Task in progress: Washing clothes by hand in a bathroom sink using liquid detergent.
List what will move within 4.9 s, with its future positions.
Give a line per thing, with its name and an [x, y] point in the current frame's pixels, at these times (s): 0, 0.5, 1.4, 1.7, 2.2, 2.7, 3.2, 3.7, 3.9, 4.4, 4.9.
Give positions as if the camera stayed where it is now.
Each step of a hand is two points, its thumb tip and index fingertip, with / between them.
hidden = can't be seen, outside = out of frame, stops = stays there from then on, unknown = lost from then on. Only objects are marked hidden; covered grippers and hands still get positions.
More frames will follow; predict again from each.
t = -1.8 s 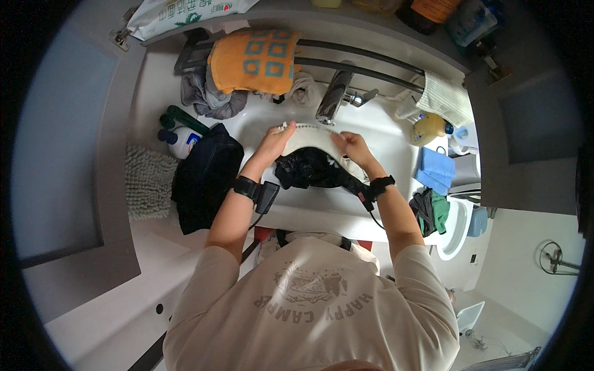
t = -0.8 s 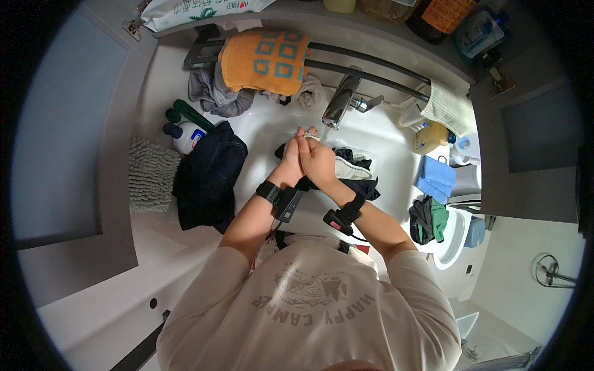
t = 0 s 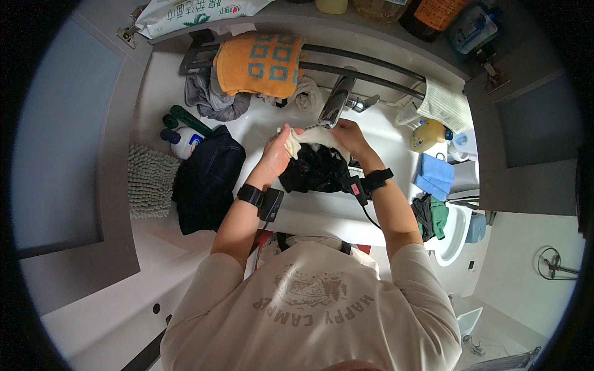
black shirt with white collar: [316, 164] [318, 171] [324, 174] [322, 174] [320, 168] [317, 166] [320, 171] [320, 174] [320, 172] [321, 169] [313, 166]
left hand: [288, 126]/[300, 131] [322, 147]/[318, 144] [304, 136]/[317, 133] [300, 133]/[314, 130] [310, 135]/[311, 137] [308, 133]/[309, 135] [300, 132]/[317, 135] [311, 139]/[325, 137] [302, 136]/[316, 135] [314, 146]/[316, 146] [292, 128]/[299, 131]
right hand: [329, 129]/[327, 132] [326, 155]/[324, 158] [307, 135]/[309, 136] [301, 137]/[304, 141] [319, 133]/[324, 140] [328, 154]/[335, 157] [301, 140]/[304, 140] [327, 122]/[330, 127] [300, 139]/[303, 147] [319, 136]/[326, 141] [318, 132]/[314, 133]

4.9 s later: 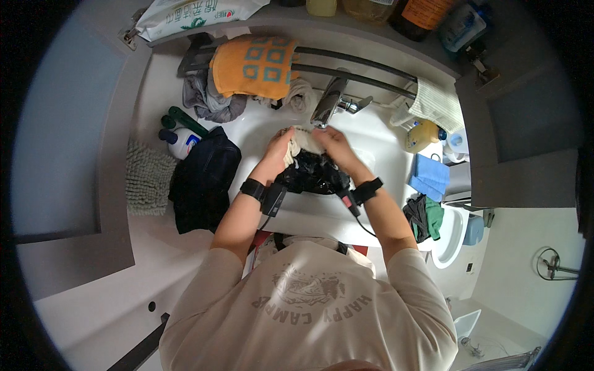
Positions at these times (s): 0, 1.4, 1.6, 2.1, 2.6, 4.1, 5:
black shirt with white collar: [310, 166] [310, 165] [306, 163] [317, 174] [319, 176] [322, 175] [317, 174]
left hand: [291, 129]/[297, 132] [286, 146]/[289, 144] [279, 139]/[283, 138] [316, 129]/[326, 133] [323, 133]/[331, 138] [326, 134]/[331, 141] [314, 132]/[321, 137]
right hand: [315, 133]/[312, 134] [327, 115]/[324, 121] [322, 116]/[318, 119] [311, 133]/[314, 136] [329, 126]/[331, 127] [330, 121]/[334, 126] [311, 129]/[316, 131]

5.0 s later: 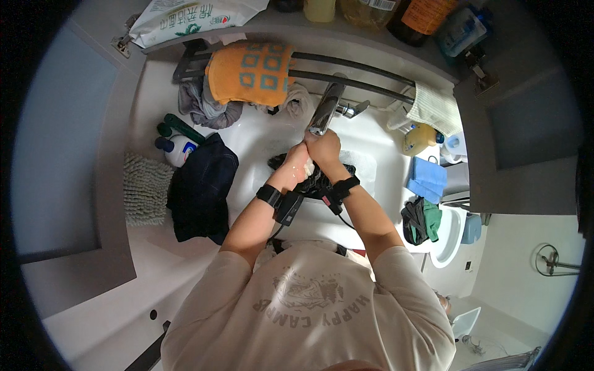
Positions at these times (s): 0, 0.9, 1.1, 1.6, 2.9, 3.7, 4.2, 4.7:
left hand: [309, 138]/[317, 142] [288, 136]/[283, 138] [289, 133]/[288, 137] [303, 132]/[315, 139] [317, 138]/[326, 145] [301, 157]/[300, 155] [298, 139]/[304, 141] [312, 140]/[320, 148]
right hand: [307, 135]/[311, 137] [331, 131]/[328, 133] [317, 136]/[317, 137] [303, 138]/[309, 139] [307, 135]/[316, 144] [337, 128]/[332, 130] [293, 149]/[297, 147] [308, 136]/[316, 136]

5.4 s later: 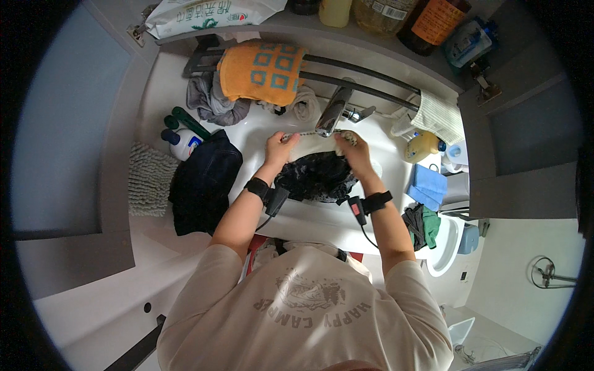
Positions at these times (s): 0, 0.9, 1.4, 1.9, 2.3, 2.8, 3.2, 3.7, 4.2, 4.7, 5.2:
black shirt with white collar: [316, 172] [319, 177] [312, 173] [320, 178] [319, 173] [302, 170] [309, 178] [302, 177] [300, 165] [274, 144] [278, 135]
left hand: [300, 137]/[296, 141] [320, 135]/[328, 144] [303, 134]/[299, 144] [302, 139]/[314, 143] [306, 140]/[303, 148] [251, 133]/[245, 125] [263, 171]/[252, 155] [313, 176]/[320, 185] [281, 137]/[287, 135] [205, 97]/[221, 82] [202, 114]/[212, 102]
right hand: [337, 138]/[336, 138] [327, 139]/[323, 143] [322, 139]/[323, 142] [301, 147]/[307, 143] [332, 131]/[332, 133] [337, 154]/[342, 152] [358, 180]/[365, 174] [316, 201]/[310, 190] [308, 199]/[319, 168] [333, 167]/[328, 164] [397, 156]/[390, 145]

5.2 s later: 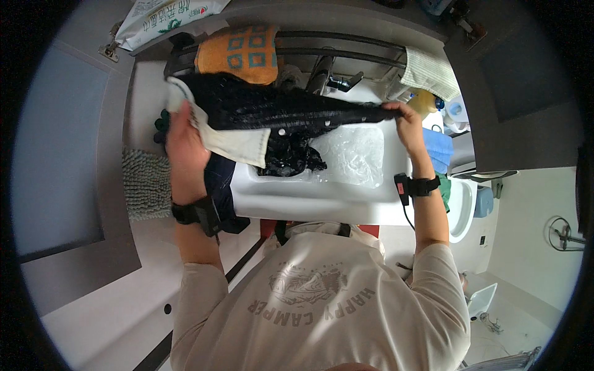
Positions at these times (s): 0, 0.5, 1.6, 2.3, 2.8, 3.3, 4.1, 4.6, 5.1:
black shirt with white collar: [265, 116] [303, 158] [289, 160] [299, 158] [305, 156] [307, 156] [285, 151] [280, 148] [280, 148]
yellow detergent bottle: [422, 103] [422, 103] [354, 139] [318, 122] [398, 119] [424, 103] [417, 104] stops
left hand: [184, 110]/[191, 97] [260, 178]/[249, 168] [268, 179]/[274, 177] [247, 167]/[256, 169] [257, 170]/[261, 170] [282, 185]/[267, 178] [309, 157]/[320, 162] [304, 143]/[314, 145] [302, 146]/[314, 151]
right hand: [395, 120]/[386, 109] [377, 175]/[367, 169] [365, 140]/[365, 125] [350, 122]/[359, 93] [411, 116]/[398, 115] [425, 110]/[414, 103] [316, 156]/[317, 152] [308, 148]/[314, 148] [308, 150]/[313, 150]

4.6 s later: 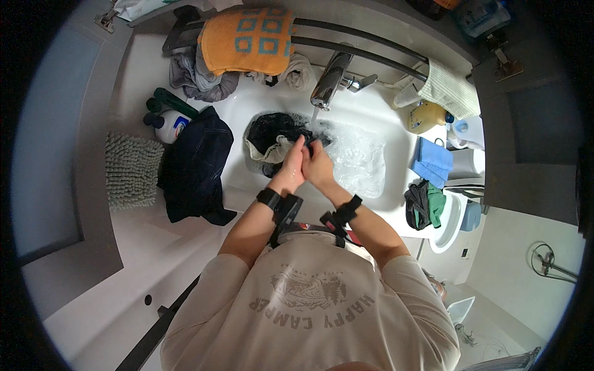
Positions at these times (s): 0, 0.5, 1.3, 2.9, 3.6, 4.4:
black shirt with white collar: [278, 141] [278, 141] [275, 140] [278, 144] [286, 144] [306, 154]
left hand: [304, 139]/[314, 142] [302, 142]/[313, 149] [293, 139]/[308, 149] [297, 146]/[306, 153] [302, 148]/[310, 149] [288, 185]/[286, 182]
right hand: [307, 145]/[314, 146] [308, 147]/[312, 147] [301, 161]/[304, 153] [299, 161]/[307, 149] [313, 137]/[318, 141] [342, 152]/[357, 138]

